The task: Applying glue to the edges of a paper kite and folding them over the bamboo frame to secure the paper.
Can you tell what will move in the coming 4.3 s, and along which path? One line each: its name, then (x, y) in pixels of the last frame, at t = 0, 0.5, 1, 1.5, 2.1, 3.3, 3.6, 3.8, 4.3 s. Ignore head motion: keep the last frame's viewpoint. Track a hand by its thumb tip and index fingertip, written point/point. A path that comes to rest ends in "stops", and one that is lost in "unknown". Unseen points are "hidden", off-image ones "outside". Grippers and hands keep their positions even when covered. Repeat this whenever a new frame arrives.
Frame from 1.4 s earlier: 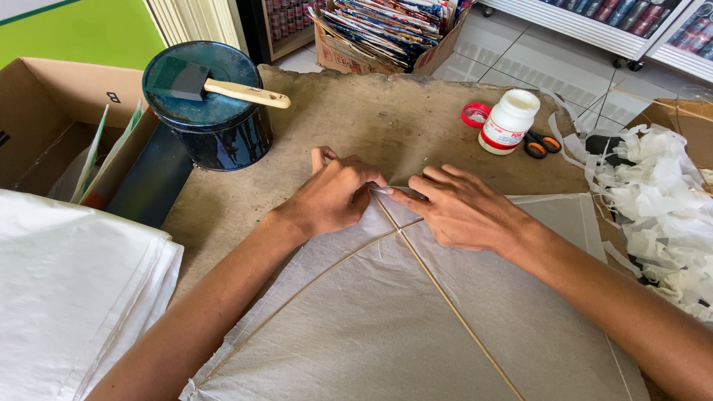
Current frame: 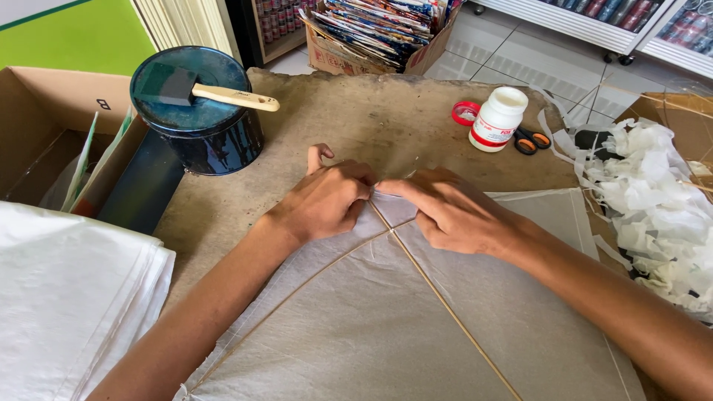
left hand: (360, 198)/(368, 205) (357, 200)/(366, 206) (358, 201)/(370, 205) (357, 200)/(370, 204) (354, 200)/(369, 203) (356, 200)/(369, 203) (355, 200)/(368, 203) (356, 200)/(369, 203) (346, 195)/(374, 190)
right hand: (423, 207)/(379, 189) (481, 209)/(428, 174) (488, 209)/(437, 175) (476, 204)/(429, 181) (478, 212)/(444, 203) (489, 211)/(440, 187) (489, 206)/(442, 184) (497, 202)/(454, 168) (528, 188)/(520, 155)

